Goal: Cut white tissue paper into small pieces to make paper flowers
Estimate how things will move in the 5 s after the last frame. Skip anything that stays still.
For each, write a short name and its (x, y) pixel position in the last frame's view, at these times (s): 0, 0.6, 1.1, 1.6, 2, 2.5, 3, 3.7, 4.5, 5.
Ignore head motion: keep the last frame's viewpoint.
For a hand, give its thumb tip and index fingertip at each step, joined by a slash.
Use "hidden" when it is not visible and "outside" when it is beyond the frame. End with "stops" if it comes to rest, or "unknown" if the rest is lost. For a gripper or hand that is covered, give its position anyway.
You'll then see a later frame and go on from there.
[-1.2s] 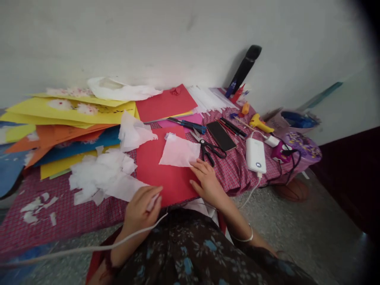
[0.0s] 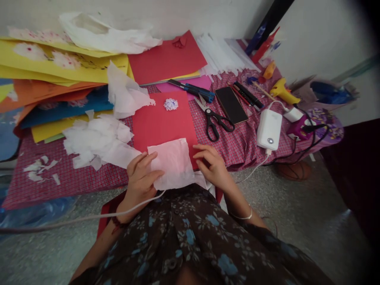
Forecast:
white tissue piece: (172, 164) (189, 159) (176, 151) (174, 148) (175, 147) (176, 147) (172, 146) (175, 147) (177, 150) (177, 117)
ragged white tissue piece: (129, 97) (129, 97) (129, 97) (129, 97) (129, 97) (129, 97) (129, 97) (129, 97) (129, 97) (120, 91)
left hand: (162, 175)/(163, 173) (171, 152)/(172, 155) (158, 162)/(166, 162) (160, 155)/(154, 164) (160, 147)/(153, 156) (159, 144)/(154, 151) (159, 143)/(156, 150) (185, 177)/(175, 151) (161, 139)/(160, 142) (145, 109)/(152, 85)
right hand: (198, 160)/(194, 161) (203, 153)/(202, 156) (198, 155)/(196, 155) (195, 147)/(195, 144) (195, 144)/(194, 136) (195, 144)/(193, 135) (177, 158)/(179, 137) (181, 165)/(180, 144) (199, 159)/(197, 143) (201, 157)/(199, 143)

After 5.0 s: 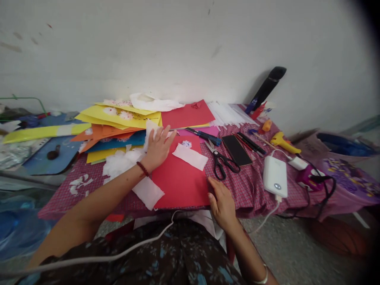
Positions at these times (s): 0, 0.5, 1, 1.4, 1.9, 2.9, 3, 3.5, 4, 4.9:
ragged white tissue piece: (154, 134) (172, 150) (189, 187) (194, 191) (194, 192) (191, 177) (189, 177) (193, 199) (194, 190) (206, 200)
left hand: (168, 147)/(176, 132) (170, 162)/(177, 159) (187, 203)/(193, 196) (170, 192)/(174, 182) (181, 211)/(181, 184) (176, 174)/(177, 174) (174, 176)/(177, 176) (171, 206)/(176, 207) (179, 196)/(177, 197) unknown
right hand: (209, 193)/(207, 179) (210, 193)/(210, 178) (204, 206)/(197, 201) (213, 206)/(208, 203) (213, 204)/(208, 202) (201, 180)/(199, 179) (202, 182)/(200, 181) (202, 209)/(200, 206) (210, 198)/(208, 197) (217, 194)/(207, 195)

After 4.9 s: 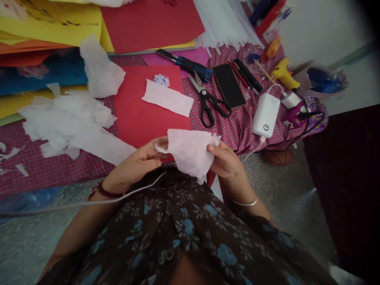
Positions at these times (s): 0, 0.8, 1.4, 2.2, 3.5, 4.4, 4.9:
ragged white tissue piece: (191, 152) (188, 133) (171, 145) (174, 137) (169, 136) (170, 136) (172, 136)
right hand: (205, 145)/(192, 147) (199, 124)/(196, 123) (189, 157)/(182, 157) (193, 137)/(193, 122) (168, 161)/(171, 133) (177, 159)/(180, 132) (167, 159)/(167, 133)

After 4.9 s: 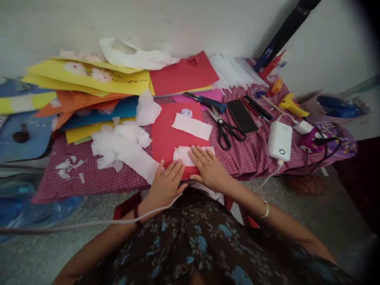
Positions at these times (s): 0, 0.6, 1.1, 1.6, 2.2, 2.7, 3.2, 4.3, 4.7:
ragged white tissue piece: (191, 156) (188, 154) (188, 100) (172, 93) stops
white tissue sheet: (147, 109) (145, 110) (139, 111) (143, 117) (177, 131) (190, 154) (191, 160) (189, 155) (197, 153)
left hand: (185, 181)/(184, 166) (140, 103)/(136, 91) (132, 95)/(135, 92) (136, 95)/(138, 99) (157, 116)/(160, 122) (173, 165)/(175, 168) (172, 172)/(174, 172) (170, 160)/(167, 165) (198, 169)/(195, 149)
right hand: (188, 176)/(189, 152) (196, 158)/(189, 145) (181, 102)/(181, 97) (147, 115)/(158, 117) (192, 128)/(192, 127) (207, 161)/(202, 158) (211, 166)/(205, 167) (205, 150)/(204, 145) (205, 149)/(204, 144)

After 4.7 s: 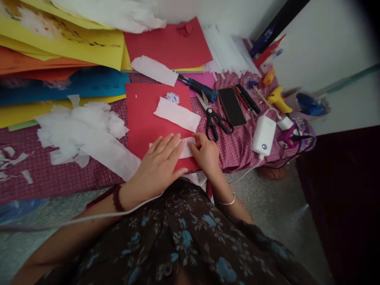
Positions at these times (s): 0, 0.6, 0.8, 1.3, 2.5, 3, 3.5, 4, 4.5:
folded white tissue strip: (113, 155) (113, 155) (113, 155) (113, 155) (153, 62) (153, 72) stops
white tissue sheet: (183, 148) (167, 151) (172, 150) (169, 152) (172, 149) (175, 152) stops
blue utility knife: (197, 86) (197, 86) (197, 86) (197, 86) (197, 86) (197, 86) (197, 86) (194, 85) (194, 78)
left hand: (183, 165)/(181, 143) (188, 174)/(186, 149) (183, 170)/(176, 145) (147, 191)/(158, 179) (180, 64)/(179, 47) (189, 171)/(200, 146) (191, 165)/(199, 147) stops
right hand: (192, 142)/(192, 136) (177, 160)/(178, 137) (170, 166)/(174, 142) (178, 164)/(178, 143) (176, 163)/(176, 143) (176, 164)/(177, 148) (201, 154)/(198, 142) (195, 91)/(198, 86) (199, 85)/(202, 80)

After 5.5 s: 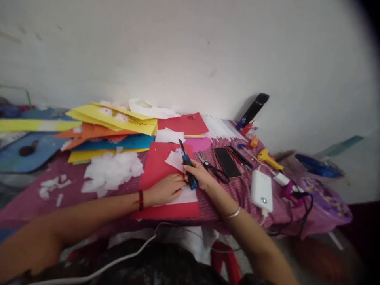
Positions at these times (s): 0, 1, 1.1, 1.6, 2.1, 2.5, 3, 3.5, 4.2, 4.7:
blue utility knife: (188, 165) (200, 162) (201, 162) (204, 163) (200, 162) (203, 161) (199, 161) stops
left hand: (183, 192)/(188, 189) (185, 196)/(184, 196) (184, 197)/(184, 198) (183, 196)/(182, 197) (181, 197)/(183, 195) (182, 197)/(186, 188) (177, 177)/(176, 169) (176, 175)/(176, 168) stops

